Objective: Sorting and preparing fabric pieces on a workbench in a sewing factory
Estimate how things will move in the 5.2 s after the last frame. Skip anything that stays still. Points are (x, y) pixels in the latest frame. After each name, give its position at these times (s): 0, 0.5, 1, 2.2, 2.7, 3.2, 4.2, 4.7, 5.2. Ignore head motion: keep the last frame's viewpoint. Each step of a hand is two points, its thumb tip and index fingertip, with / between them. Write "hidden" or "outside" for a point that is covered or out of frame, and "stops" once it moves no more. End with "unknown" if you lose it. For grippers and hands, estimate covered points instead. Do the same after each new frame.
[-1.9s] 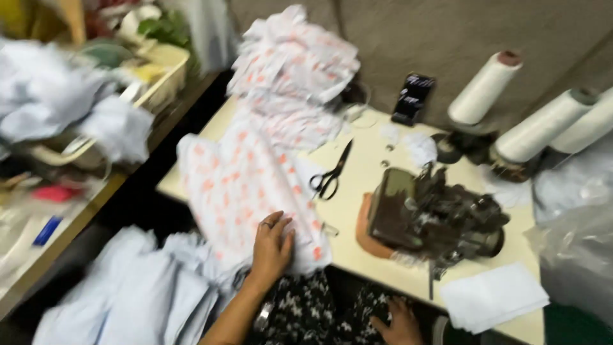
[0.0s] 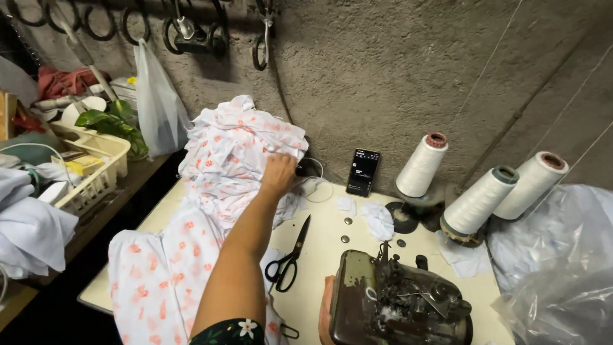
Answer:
white fabric garment piece with orange print: (257, 142) (277, 129) (279, 333) outside outside outside outside outside outside
left hand: (295, 170)/(294, 160) (265, 88)/(265, 99) (292, 272)/(307, 224) outside outside outside outside (375, 322)/(374, 323) outside/(377, 332)

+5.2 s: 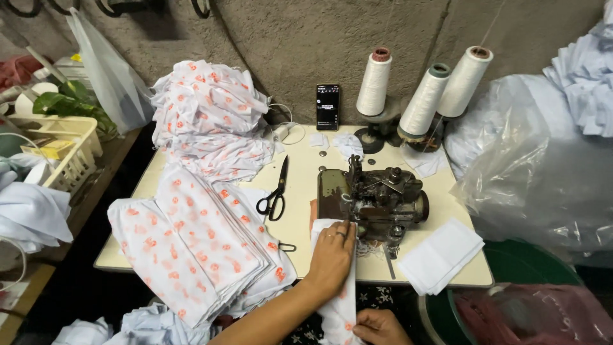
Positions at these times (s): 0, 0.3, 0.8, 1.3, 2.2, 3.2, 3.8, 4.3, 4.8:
white fabric garment piece with orange print: (338, 292) (341, 292) (340, 284) (337, 265) (337, 244) (343, 239) (335, 231) (344, 245) (345, 249)
left hand: (348, 245)/(353, 223) (350, 243)/(356, 222) (356, 238)/(356, 225) (358, 241)/(358, 226) (358, 237)/(343, 203) (270, 235)/(268, 215) (342, 308)/(346, 296) (390, 338)/(388, 316) outside/(395, 315)
right hand: (352, 330)/(354, 330) (360, 329)/(358, 326) (354, 314)/(353, 316) (353, 291)/(353, 295) (356, 254)/(354, 259) (427, 294)/(427, 278) (356, 282)/(345, 274) (397, 326)/(397, 322) (402, 334)/(396, 329)

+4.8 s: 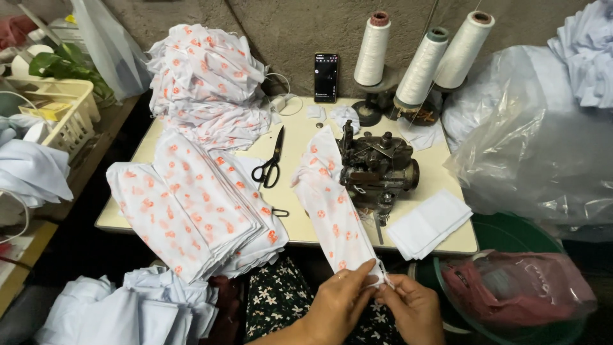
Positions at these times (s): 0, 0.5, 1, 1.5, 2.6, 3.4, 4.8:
white fabric garment piece with orange print: (330, 206) (331, 213) (332, 206) (326, 199) (325, 183) (318, 158) (314, 261)
left hand: (373, 291)/(372, 262) (312, 206)/(308, 215) (344, 199)/(344, 187) (344, 204)/(346, 188) (332, 150)/(330, 144) (312, 127)/(309, 128) (256, 303)/(248, 285)
right hand: (382, 287)/(376, 282) (380, 280)/(372, 268) (364, 285)/(362, 279) (346, 273)/(347, 273) (343, 227)/(348, 214) (341, 205)/(341, 188) (373, 217)/(374, 211)

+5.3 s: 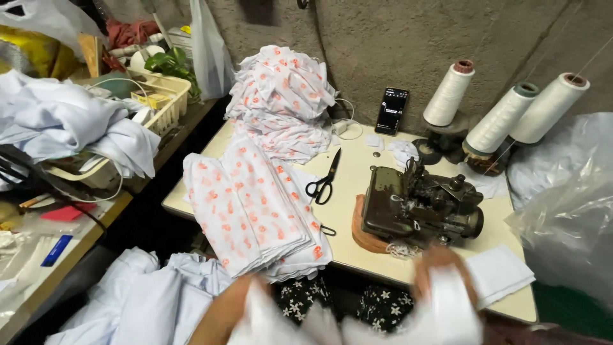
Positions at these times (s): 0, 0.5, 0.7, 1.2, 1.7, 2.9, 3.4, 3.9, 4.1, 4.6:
white fabric garment piece with orange print: (350, 331) (337, 320) (311, 291) (230, 164) (242, 208) (240, 203) stops
right hand: (442, 308)/(419, 302) (396, 296)/(373, 284) (366, 279)/(355, 260) (276, 156)/(283, 129) (297, 234)/(300, 208) (306, 244)/(309, 240) (308, 244)/(310, 242) (311, 242)/(310, 239) (316, 238)/(313, 236) (310, 243)/(312, 241)

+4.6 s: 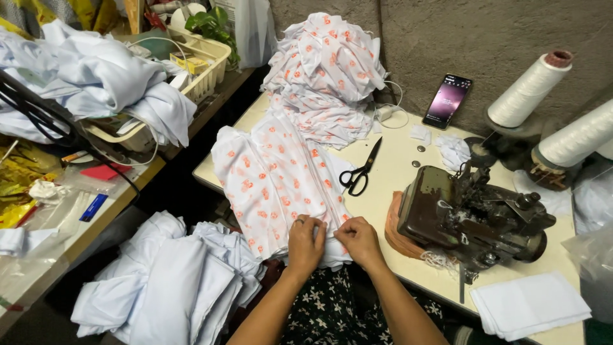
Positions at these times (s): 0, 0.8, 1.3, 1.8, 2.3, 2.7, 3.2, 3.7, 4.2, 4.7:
left hand: (324, 224)/(322, 227) (321, 225)/(320, 225) (317, 233)/(318, 217) (317, 231)/(317, 224) (313, 224)/(315, 225) (312, 233)/(312, 217) (307, 226)/(305, 222) (311, 222)/(311, 219) (304, 228)/(303, 228) (322, 232)/(321, 230)
right hand: (337, 234)/(339, 232) (335, 233)/(341, 222) (330, 232)/(337, 220) (334, 234)/(340, 222) (332, 233)/(340, 222) (335, 232)/(341, 221) (337, 231)/(343, 221) (335, 232)/(341, 221) (342, 225)/(340, 214) (346, 234)/(338, 226)

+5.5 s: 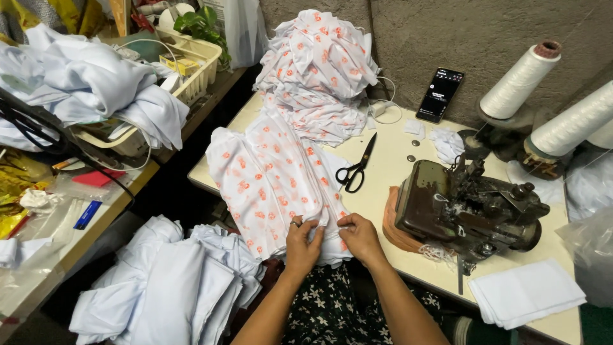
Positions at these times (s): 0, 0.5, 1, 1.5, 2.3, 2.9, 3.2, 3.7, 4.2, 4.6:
white fabric garment piece with orange print: hidden hidden hidden hidden hidden hidden (325, 49) (325, 50) (415, 57) (377, 213)
left hand: (321, 228)/(319, 226) (309, 226)/(310, 224) (323, 235)/(319, 223) (317, 228)/(316, 224) (316, 231)/(318, 225) (341, 212)/(337, 205) (355, 96)/(357, 94) (363, 74)/(365, 72) outside (377, 60)/(388, 48)
right hand: (340, 232)/(338, 224) (334, 235)/(337, 232) (331, 227)/(339, 218) (327, 227)/(334, 215) (334, 227)/(339, 225) (360, 273)/(363, 269) unknown

